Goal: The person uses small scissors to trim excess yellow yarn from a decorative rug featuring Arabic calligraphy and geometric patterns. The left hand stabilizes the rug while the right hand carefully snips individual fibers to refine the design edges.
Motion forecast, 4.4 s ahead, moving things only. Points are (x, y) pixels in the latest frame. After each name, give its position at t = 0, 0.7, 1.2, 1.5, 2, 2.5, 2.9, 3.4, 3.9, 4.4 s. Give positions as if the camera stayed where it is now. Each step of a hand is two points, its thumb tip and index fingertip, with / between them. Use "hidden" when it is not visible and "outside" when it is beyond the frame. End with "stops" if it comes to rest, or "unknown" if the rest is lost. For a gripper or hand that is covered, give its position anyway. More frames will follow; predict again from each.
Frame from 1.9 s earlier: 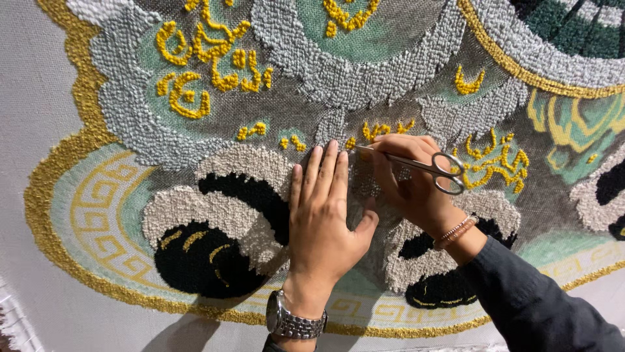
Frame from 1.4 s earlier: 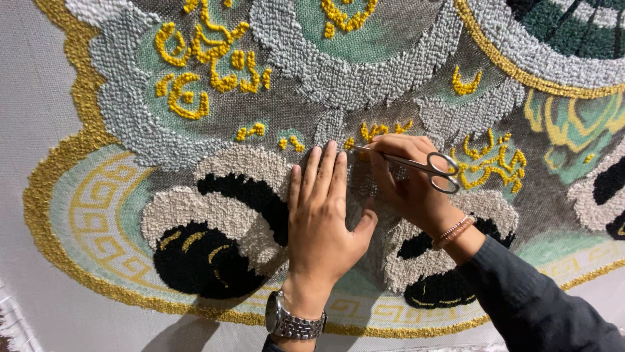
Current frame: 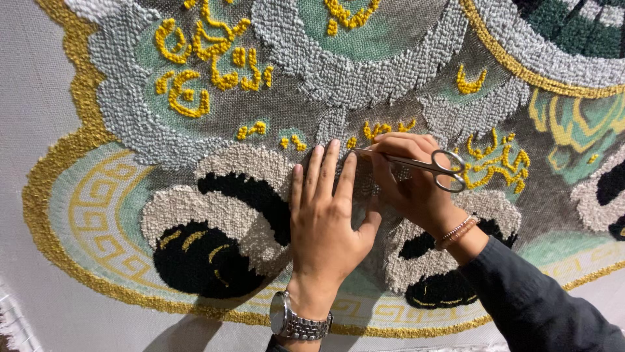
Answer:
small silver scissors: (416, 163) (413, 162) (422, 163) (414, 164) (412, 162) (410, 162) (420, 166) (432, 167) (475, 206) (482, 209)
left hand: (374, 206)/(351, 155) (374, 207)/(350, 153) (375, 204)/(350, 153) (374, 205)/(350, 153) (374, 208)/(349, 153) (374, 208)/(348, 154) (376, 199)/(341, 147) (375, 195)/(340, 141) (369, 196)/(347, 147) (385, 204)/(367, 147)
right hand: (376, 158)/(377, 147) (374, 157)/(377, 145) (380, 156)/(382, 145) (374, 157)/(378, 144) (374, 157)/(377, 145) (372, 158)/(375, 144) (379, 160)/(381, 148) (387, 157)/(390, 145) (445, 198)/(437, 193) (466, 201)/(457, 191)

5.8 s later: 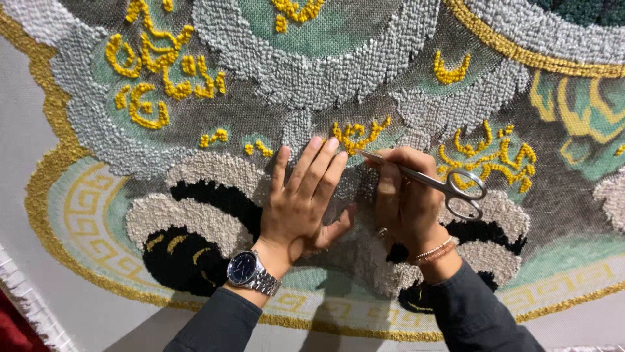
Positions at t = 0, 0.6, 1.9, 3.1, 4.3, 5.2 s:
small silver scissors: (430, 182) (420, 171) (423, 175) (421, 176) (413, 174) (418, 174)
left hand: (354, 203)/(343, 153) (350, 206)/(346, 155) (347, 205)/(347, 155) (345, 206)/(346, 156) (345, 208)/(344, 155) (342, 201)/(343, 152)
right hand: (389, 170)/(392, 157) (380, 160)/(384, 149) (385, 164)/(387, 151) (382, 161)/(385, 151) stops

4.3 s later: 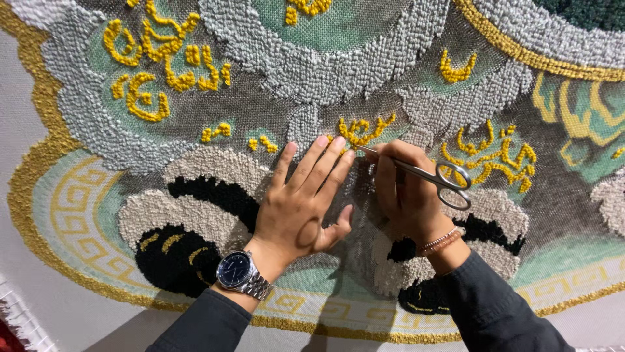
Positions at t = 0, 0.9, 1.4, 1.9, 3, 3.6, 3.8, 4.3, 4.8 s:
small silver scissors: (421, 173) (426, 173) (424, 172) (413, 167) (423, 170) (421, 168) (409, 166) (424, 170) (419, 168)

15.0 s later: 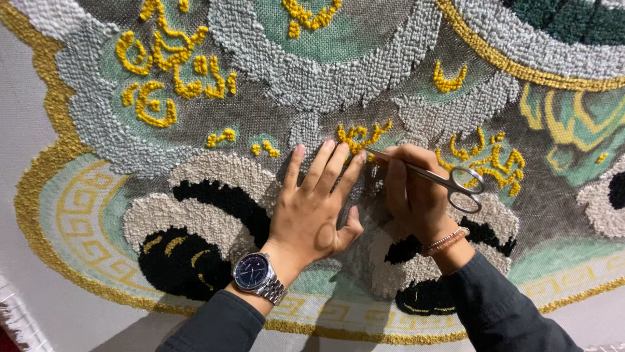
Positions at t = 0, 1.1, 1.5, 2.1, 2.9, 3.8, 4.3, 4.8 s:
small silver scissors: (430, 176) (429, 171) (430, 169) (424, 169) (417, 165) (420, 167) (426, 171) (428, 171)
right hand: (395, 161)/(395, 148) (395, 158)/(395, 147) (394, 156)/(394, 146) (389, 158)/(389, 147) (383, 157)/(384, 147) (383, 157)/(384, 147) (391, 159)/(394, 148) (393, 158)/(395, 148)

